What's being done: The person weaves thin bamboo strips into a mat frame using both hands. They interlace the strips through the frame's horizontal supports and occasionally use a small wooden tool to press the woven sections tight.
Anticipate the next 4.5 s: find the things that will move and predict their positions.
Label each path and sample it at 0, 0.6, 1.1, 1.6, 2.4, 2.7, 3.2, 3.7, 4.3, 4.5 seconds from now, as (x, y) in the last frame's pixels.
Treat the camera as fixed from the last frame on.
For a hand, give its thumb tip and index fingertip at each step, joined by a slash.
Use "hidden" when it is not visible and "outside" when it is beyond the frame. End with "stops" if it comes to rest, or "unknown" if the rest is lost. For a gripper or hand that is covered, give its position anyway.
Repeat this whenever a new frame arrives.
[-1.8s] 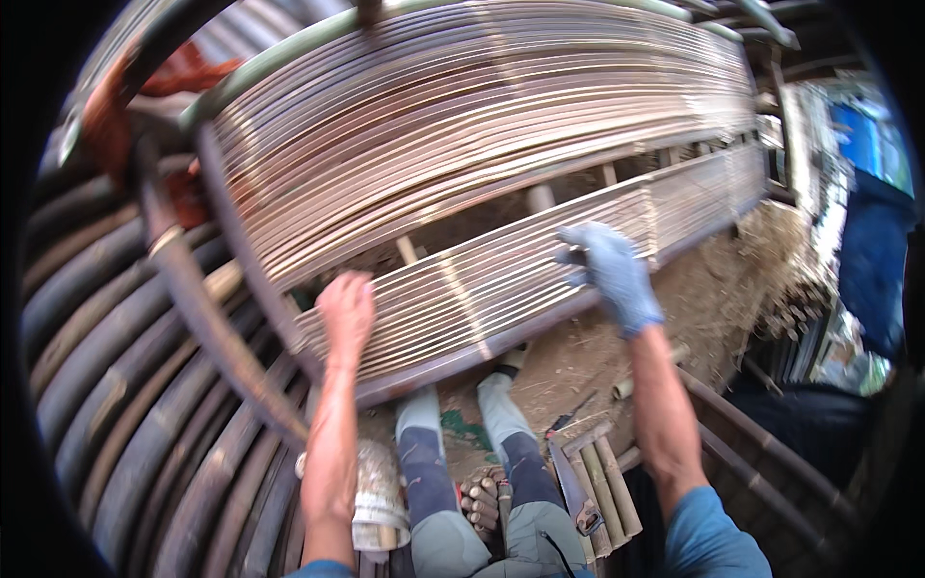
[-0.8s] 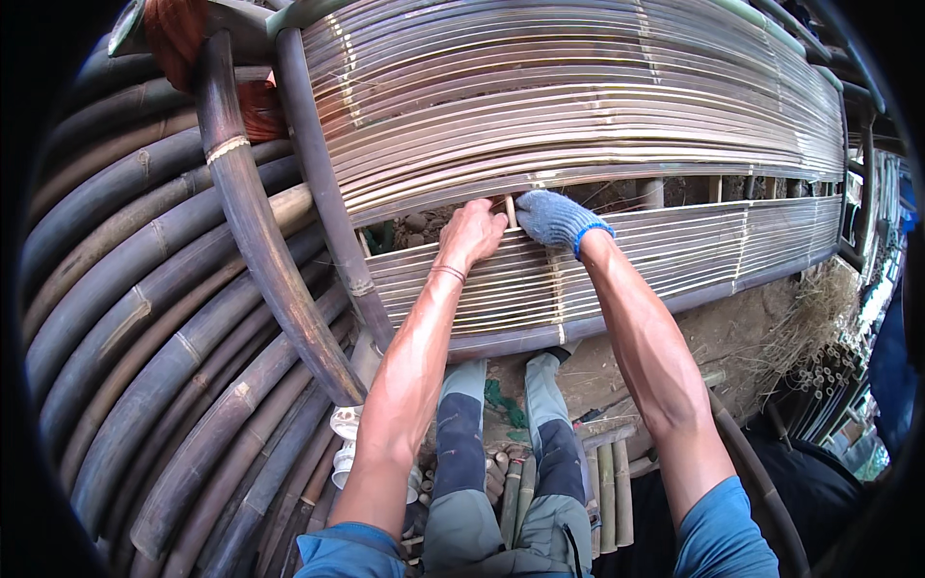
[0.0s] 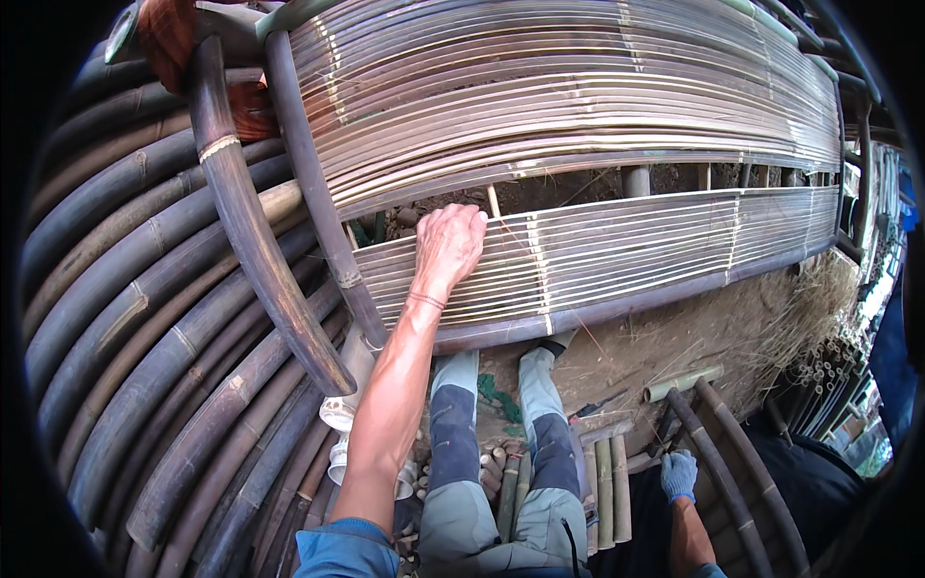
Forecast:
thin copper wire: (561, 301) (507, 228) (529, 219) (530, 249) (542, 263) (549, 295) (523, 254) hidden hidden hidden
thin copper wire: hidden hidden hidden hidden hidden hidden hidden hidden (702, 242) (708, 291)
left hand: (483, 215)/(476, 212) (488, 225)/(484, 221) (483, 225)/(483, 230) (485, 228)/(484, 216) (538, 272)/(538, 263) (592, 390)/(599, 382) (479, 225)/(475, 226) (474, 231)/(471, 220) (666, 275)/(687, 248) (697, 271)/(712, 256)
right hand: (665, 457)/(669, 459) (512, 247)/(520, 255) (591, 232)/(567, 239) (582, 257)/(576, 273) (609, 259)/(614, 251) (525, 227)/(523, 237) (551, 298)/(555, 301) (563, 315)/(568, 305) (718, 274)/(723, 276) (716, 309)/(711, 317)

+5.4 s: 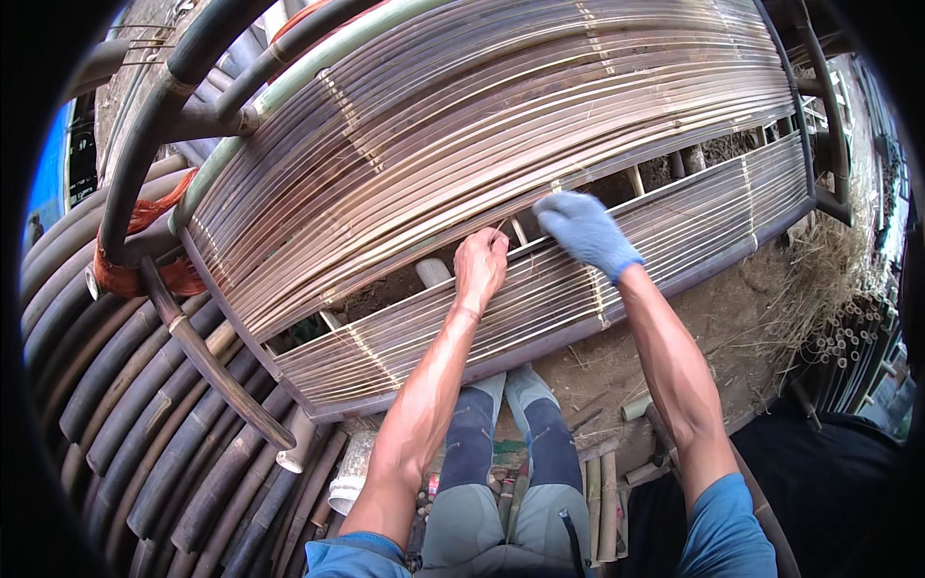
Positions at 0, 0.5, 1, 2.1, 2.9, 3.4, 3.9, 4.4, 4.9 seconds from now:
thin copper wire: (529, 257) (553, 277) (572, 307) (540, 290) hidden hidden hidden hidden hidden
thin copper wire: hidden hidden hidden hidden (660, 212) (729, 274) (625, 207) (652, 206) (672, 244)
left hand: (506, 240)/(500, 242) (538, 271)/(532, 264) (514, 255)/(512, 254) (516, 260)/(514, 256) (629, 256)/(636, 220) (680, 249)/(680, 244) (598, 212)/(588, 208) (647, 209)/(640, 213) (668, 221)/(658, 226)
right hand: (543, 210)/(540, 213) (584, 311)/(582, 303) (642, 353)/(662, 327) (561, 342)/(562, 342) (727, 255)/(750, 232) (782, 296)/(777, 301) (653, 172)/(653, 179) (659, 213)/(653, 180) (683, 285)/(675, 271)

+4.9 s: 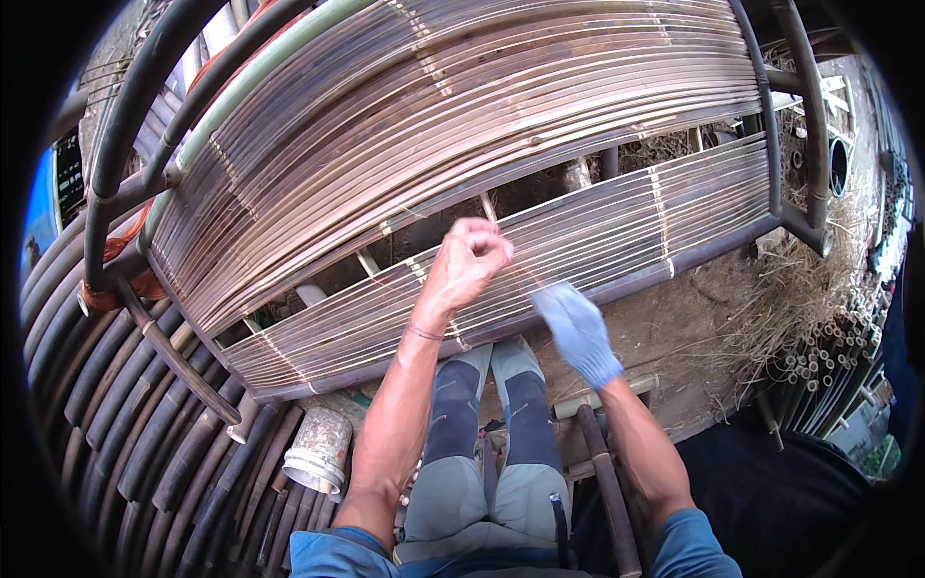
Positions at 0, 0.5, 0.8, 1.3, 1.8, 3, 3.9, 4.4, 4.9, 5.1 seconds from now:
thin copper wire: (526, 273) (532, 274) (505, 235) (521, 214) (510, 270) hidden hidden hidden hidden hidden
thin copper wire: hidden hidden hidden hidden hidden (736, 256) (741, 140) (689, 192) (770, 181) (800, 193)
left hand: (509, 254)/(505, 255) (481, 232)/(471, 221) (493, 232)/(489, 232) (491, 231)/(485, 223) (490, 233)/(488, 231) (703, 219)/(714, 200) (692, 208)/(660, 153) (694, 207)/(662, 168) (690, 185)/(701, 152) (712, 171)/(716, 155)
right hand: (545, 315)/(535, 300) (640, 344)/(660, 314) (507, 246)/(523, 233) (583, 226)/(563, 246) (521, 330)/(522, 321) (759, 286)/(754, 284) (761, 157)/(754, 170) (694, 237)/(694, 234) (807, 216)/(798, 218) (862, 211)/(855, 218)

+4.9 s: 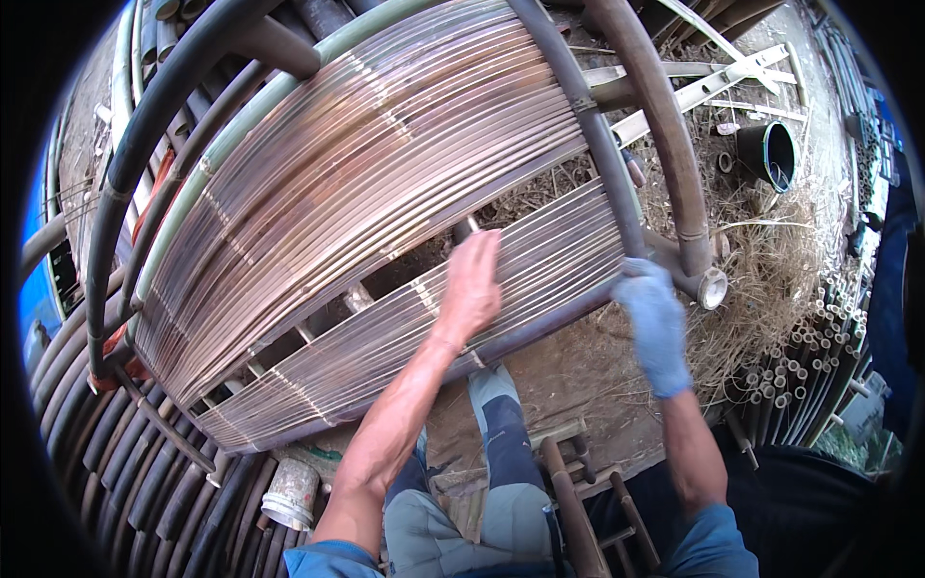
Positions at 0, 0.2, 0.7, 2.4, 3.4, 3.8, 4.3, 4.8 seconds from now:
thin copper wire: (564, 257) (618, 259) (480, 248) (501, 232) (499, 227) (494, 286) hidden hidden
left hand: (483, 275)/(492, 236) (504, 255)/(511, 234) (464, 241)/(459, 238) (464, 257)/(458, 254) (485, 257)/(478, 251) (497, 273)/(477, 248) (415, 281)/(387, 256) (407, 273)/(393, 259)
right hand: (631, 288)/(620, 291) (735, 260)/(723, 273) (491, 224)/(497, 226) (524, 213)/(537, 219) (552, 217)/(540, 238) (515, 319)/(518, 319) (532, 229)/(533, 211) (491, 210)/(493, 199)

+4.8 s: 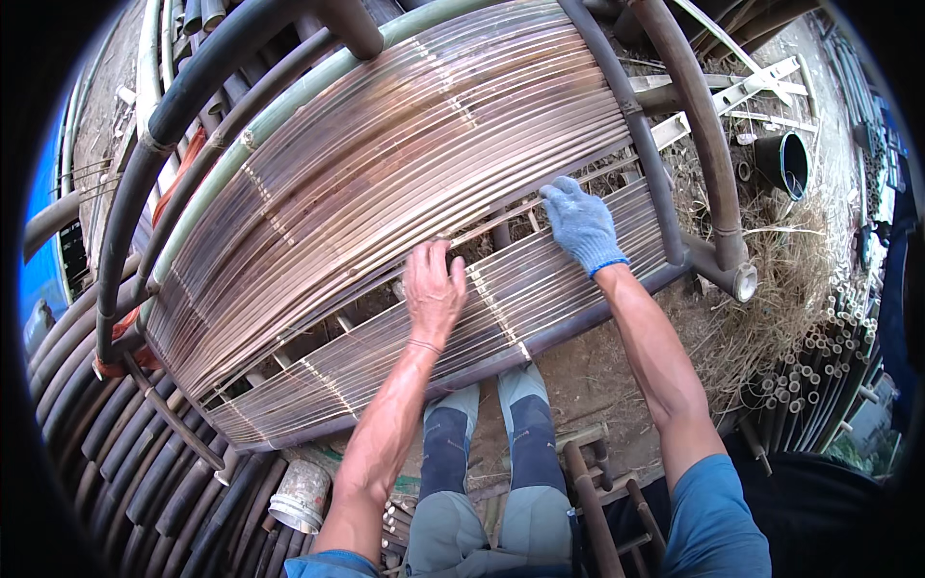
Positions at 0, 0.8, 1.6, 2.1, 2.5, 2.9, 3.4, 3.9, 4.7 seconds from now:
long thin bamboo strip: (393, 273) (406, 280) (409, 279) (410, 279) (390, 299) (368, 324) (393, 307) stops
thin copper wire: hidden hidden hidden hidden hidden hidden (599, 345) (580, 208) (571, 252)
left hand: (462, 259)/(447, 245) (488, 236)/(502, 243) (508, 237)/(508, 231) (493, 231)/(489, 233) (415, 371)/(407, 361) (418, 296)/(408, 298) (523, 307)/(519, 258) (499, 241)/(499, 236) (540, 245)/(536, 241)
right hand: (546, 201)/(548, 192) (544, 214)/(541, 204) (543, 212)/(542, 205) (542, 212)/(540, 206) (569, 206)/(561, 196) (670, 249)/(662, 241) (702, 405)/(700, 394) (658, 170)/(659, 169) (615, 281)/(615, 275)

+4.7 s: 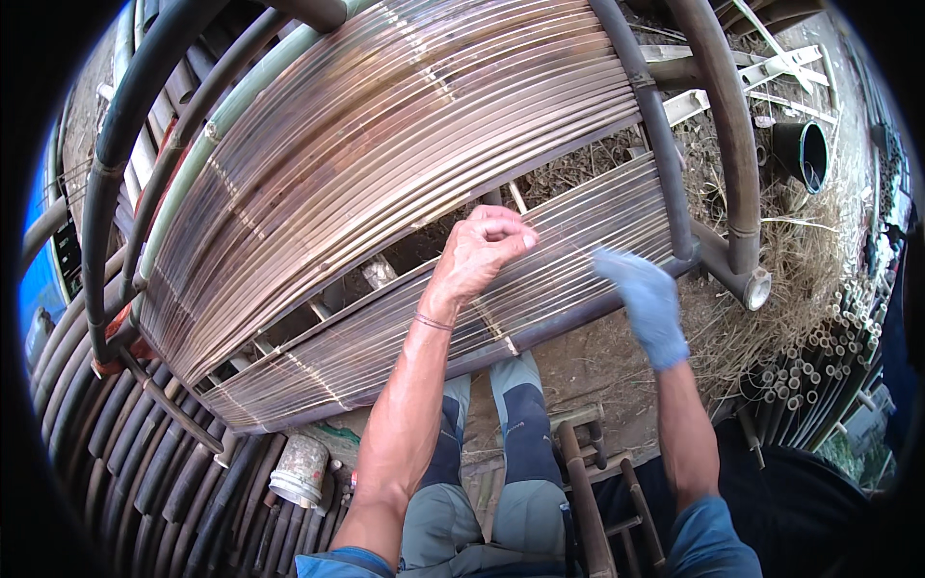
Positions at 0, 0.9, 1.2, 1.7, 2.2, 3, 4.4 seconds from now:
thin copper wire: hidden hidden hidden hidden hidden (363, 356) (326, 329)
thin copper wire: (564, 246) (536, 222) (543, 228) (552, 200) (562, 247) hidden hidden
left hand: (527, 238)/(523, 231) (521, 219)/(518, 217) (520, 221)/(510, 210) (524, 223)/(521, 227) (519, 226)/(516, 221) (356, 367)/(367, 342) (326, 330)/(331, 328)
right hand: (613, 279)/(613, 272) (558, 243)/(573, 222) (552, 252)/(560, 250) (620, 192)/(616, 202) (598, 294)/(593, 287) (414, 383)/(428, 367) (327, 334)/(318, 322)

